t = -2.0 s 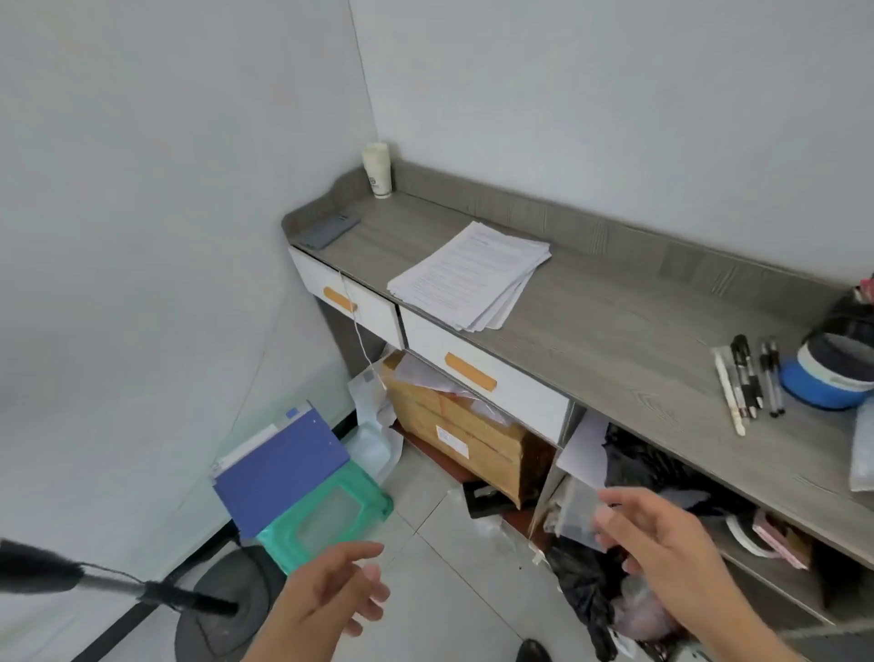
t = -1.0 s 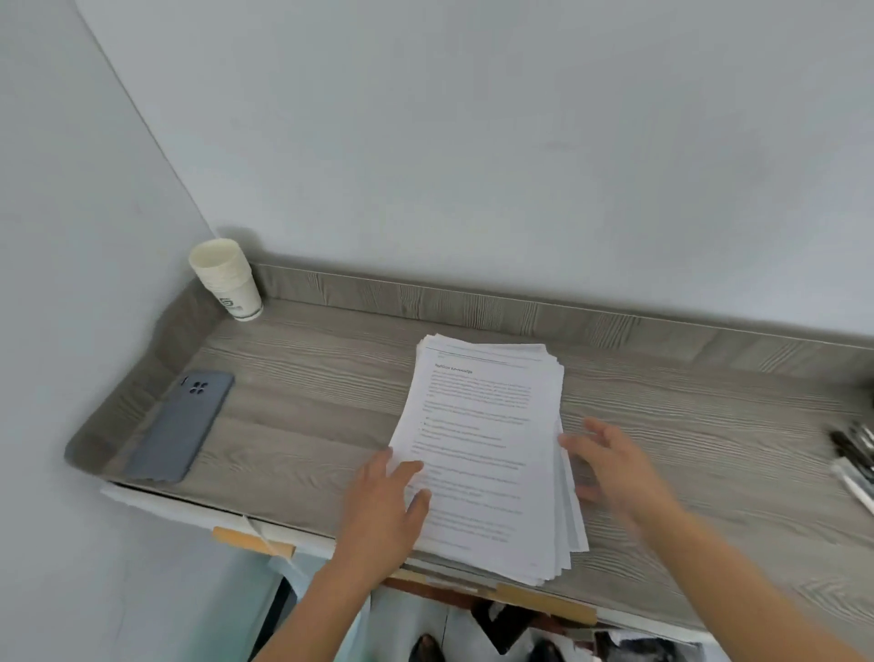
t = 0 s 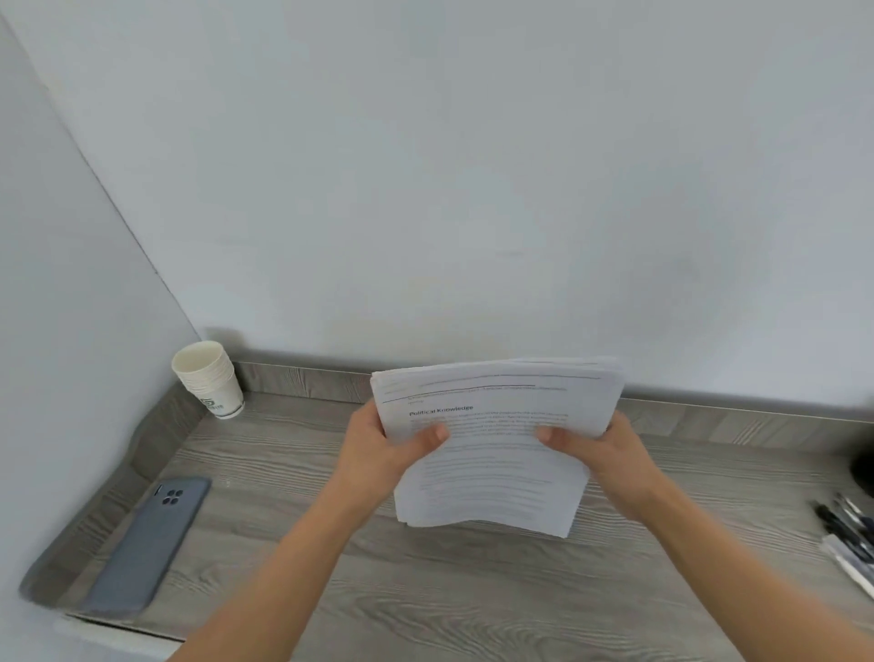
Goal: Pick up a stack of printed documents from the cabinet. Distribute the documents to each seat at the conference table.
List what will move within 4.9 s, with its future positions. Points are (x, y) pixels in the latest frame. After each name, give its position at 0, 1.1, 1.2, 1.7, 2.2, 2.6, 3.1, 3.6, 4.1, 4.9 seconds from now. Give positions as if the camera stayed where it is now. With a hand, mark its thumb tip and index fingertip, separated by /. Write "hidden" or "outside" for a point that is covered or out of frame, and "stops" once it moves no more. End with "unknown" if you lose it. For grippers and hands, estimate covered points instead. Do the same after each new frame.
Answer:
stack of printed documents: (494, 444) (434, 606) (420, 635) outside hidden hidden hidden hidden hidden hidden
left hand: (450, 434)/(435, 401) outside/(382, 634) outside unknown
right hand: (541, 436)/(530, 405) (465, 584)/(455, 563) (453, 605)/(442, 585) outside unknown

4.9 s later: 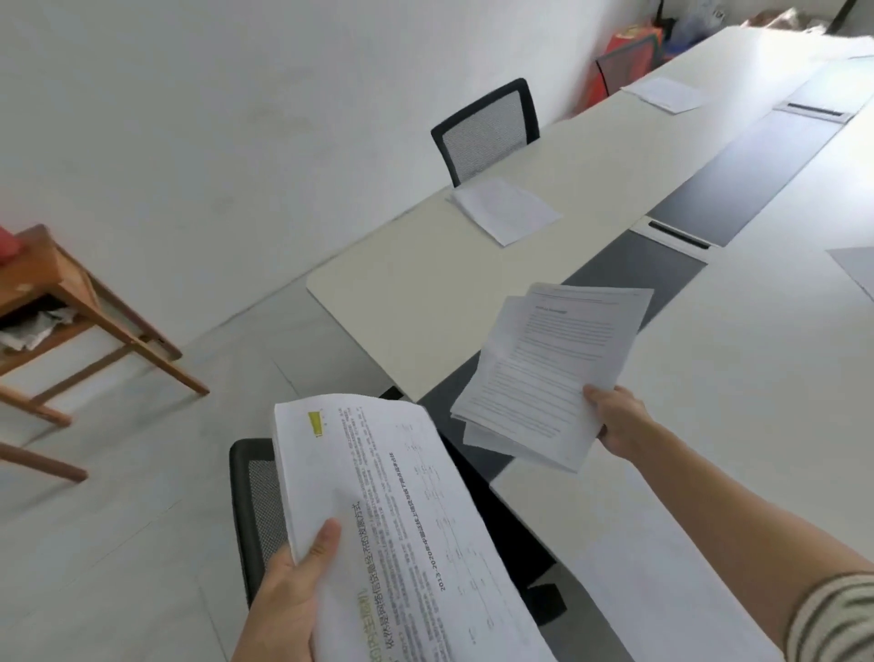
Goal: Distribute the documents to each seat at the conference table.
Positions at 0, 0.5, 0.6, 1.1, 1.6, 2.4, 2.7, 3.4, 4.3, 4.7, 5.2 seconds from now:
stack of printed documents: (396, 539) (333, 481) (341, 475) (438, 427) (646, 541) hidden hidden hidden outside outside outside
document set with English heading: (549, 373) (509, 383) (507, 383) (515, 368) stops
document set with yellow-green logo: hidden hidden hidden hidden (668, 545) hidden hidden hidden outside outside outside
left hand: (341, 519)/(358, 519) (294, 456)/(311, 464) (299, 454)/(315, 460) (407, 396)/(426, 398) (556, 449)/(578, 468) outside unknown
right hand: (585, 388)/(581, 385) (532, 401)/(535, 407) (529, 398)/(532, 411) (510, 414)/(485, 427) (773, 569)/(742, 565) unknown

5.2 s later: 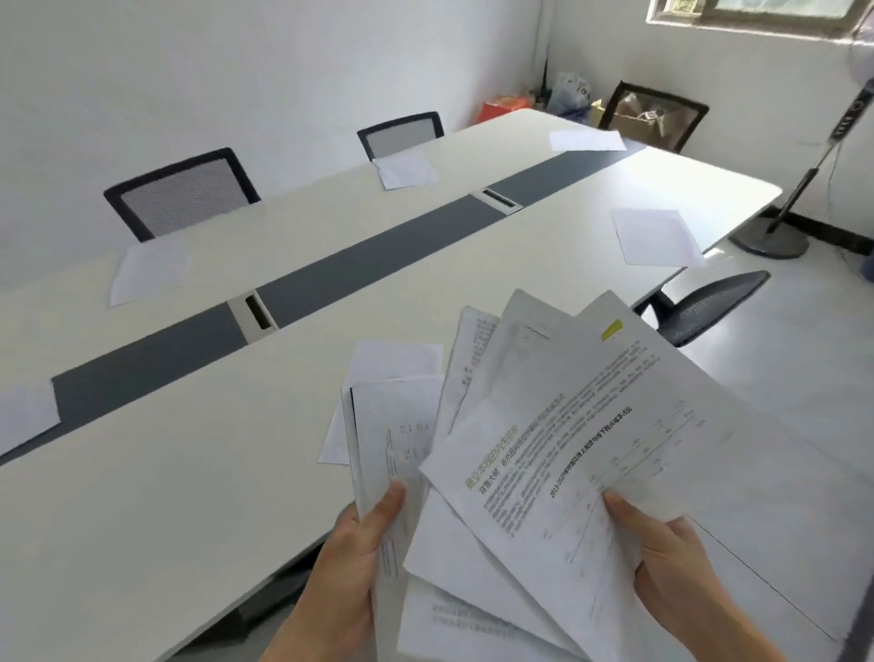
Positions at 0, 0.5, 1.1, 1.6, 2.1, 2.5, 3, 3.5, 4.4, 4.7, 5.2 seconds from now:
stack of printed documents: (485, 512) (325, 432) (78, 554) (121, 519) (256, 413) (508, 384) (772, 365) (860, 271) outside outside (726, 172)
document set with yellow-green logo: (594, 471) (427, 379) (312, 402) (324, 441) (317, 428) (312, 418) stops
document set with two-column text: hidden hidden hidden hidden hidden (517, 423) (759, 407) (850, 329) outside outside (739, 171)
left hand: (406, 486)/(425, 480) (261, 415)/(283, 415) (7, 568)/(27, 546) (52, 531)/(74, 513) (214, 408)/(236, 397) (442, 353)/(466, 357) (713, 325)/(725, 328) (808, 230)/(812, 246) outside outside (706, 164)/(689, 164)
right hand: (607, 498)/(594, 474) (423, 386)/(417, 380) (319, 402)/(316, 392) (336, 422)/(333, 418) (356, 392)/(358, 407) (555, 383)/(547, 390) (852, 375)/(851, 374) outside outside outside (792, 141)/(786, 143)

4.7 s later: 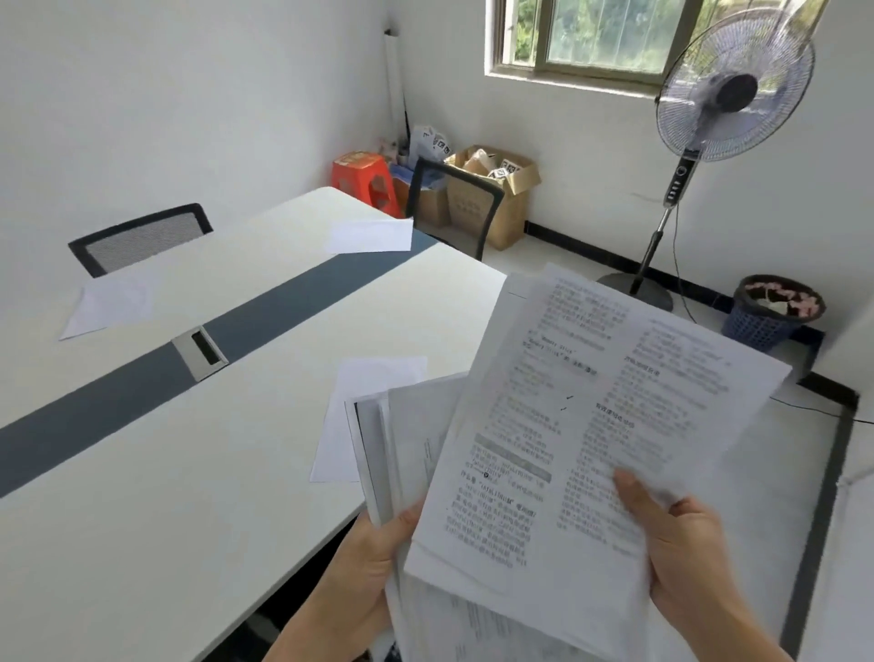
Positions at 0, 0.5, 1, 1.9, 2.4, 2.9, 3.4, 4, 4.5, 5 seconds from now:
stack of printed documents: (471, 525) (274, 452) (58, 551) (374, 393) (644, 339) (674, 265) (653, 201) (602, 150) (530, 141) (499, 129)
document set with two-column text: (580, 450) (412, 341) (295, 446) (272, 460) stops
document set with printed tables: hidden hidden hidden hidden (648, 347) (675, 279) (658, 216) (607, 150) (534, 147) (505, 141)
left hand: (448, 509)/(461, 476) (213, 458)/(223, 433) outside (316, 370)/(322, 362) (579, 323)/(595, 331) (622, 245)/(627, 255) (613, 184)/(616, 193) (573, 149)/(574, 152) (517, 128)/(504, 134) (494, 129)/(488, 124)
right hand: (617, 477)/(609, 465) (432, 352)/(429, 351) (311, 437)/(317, 437) (429, 364)/(435, 375) (714, 309)/(700, 322) (732, 248)/(721, 254) (698, 198)/(691, 202) (622, 124)/(617, 138) (549, 129)/(543, 142) (502, 125)/(494, 131)

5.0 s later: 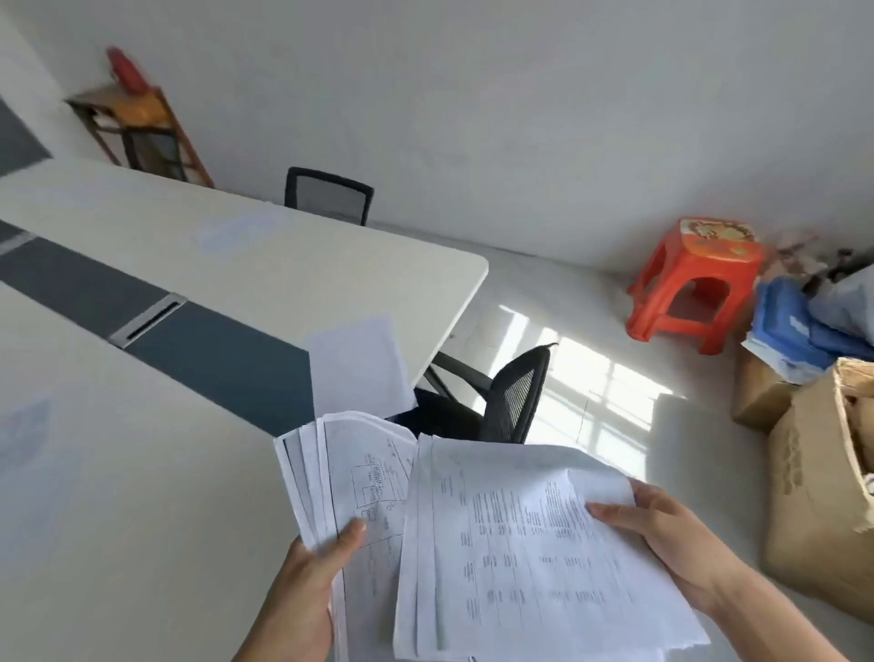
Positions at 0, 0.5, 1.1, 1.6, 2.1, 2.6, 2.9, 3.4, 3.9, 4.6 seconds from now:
stack of printed documents: (376, 539) (241, 624) (143, 638) (183, 555) (415, 394) (660, 292) (670, 249) (622, 174) (570, 144) (451, 135)
document set with printed tables: (539, 549) (379, 492) (258, 438) (260, 460) stops
document set with wiring diagram: hidden hidden hidden hidden hidden (669, 290) (690, 245) (645, 172) (582, 142) (467, 125)
left hand: (377, 522)/(371, 494) (195, 606)/(193, 588) outside/(73, 639) (134, 556)/(145, 539) (372, 380)/(376, 366) (611, 274)/(604, 278) (642, 226)/(627, 240) (590, 147)/(575, 175) (550, 131)/(544, 145) (437, 122)/(437, 133)
right hand: (590, 514)/(575, 495) (387, 429)/(372, 418) (272, 433)/(279, 425) (310, 428)/(315, 415) (448, 363)/(438, 380) (704, 257)/(690, 275) (726, 227)/(714, 240) (676, 161)/(665, 169) (601, 130)/(593, 136) (478, 122)/(473, 121)

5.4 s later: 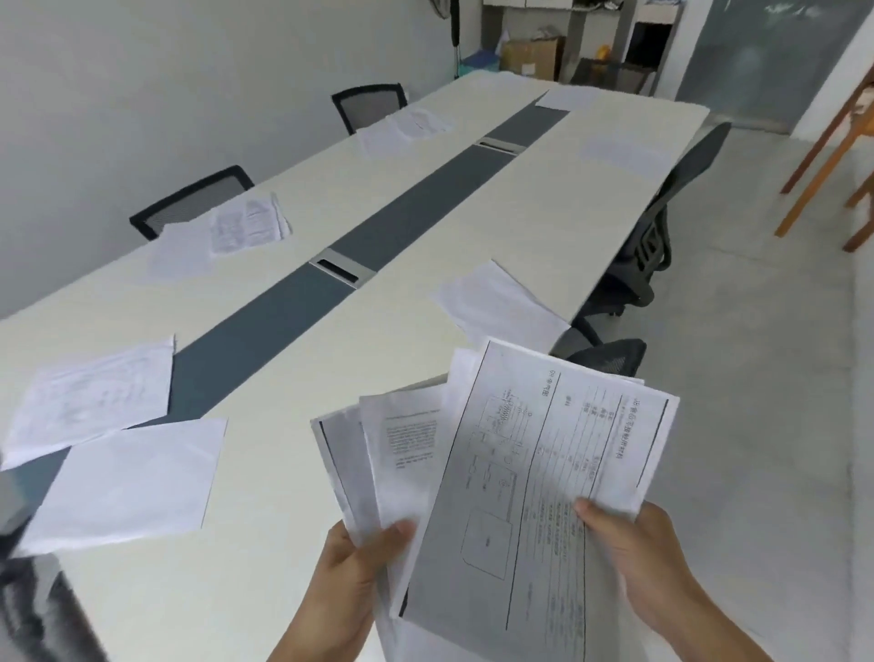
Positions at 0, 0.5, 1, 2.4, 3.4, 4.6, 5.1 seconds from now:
stack of printed documents: (430, 519) (282, 448) (295, 363) (311, 407) (278, 408) (806, 323) (793, 210)
document set with wiring diagram: (535, 502) (439, 381) (435, 418) (368, 398) (368, 398) (368, 398) hidden
document with short paragraph: hidden hidden hidden (348, 379) (393, 378) (600, 263) hidden
left hand: (417, 528)/(431, 511) (269, 446)/(278, 432) (276, 357)/(291, 347) (275, 388)/(283, 393) (256, 394)/(273, 394) (759, 293)/(767, 285) (767, 191)/(764, 193)
right hand: (574, 502)/(569, 486) (437, 336)/(440, 335) (421, 366)/(431, 371) (378, 363)/(393, 369) (433, 364)/(437, 367) (868, 307)/(841, 324) (841, 220)/(819, 222)

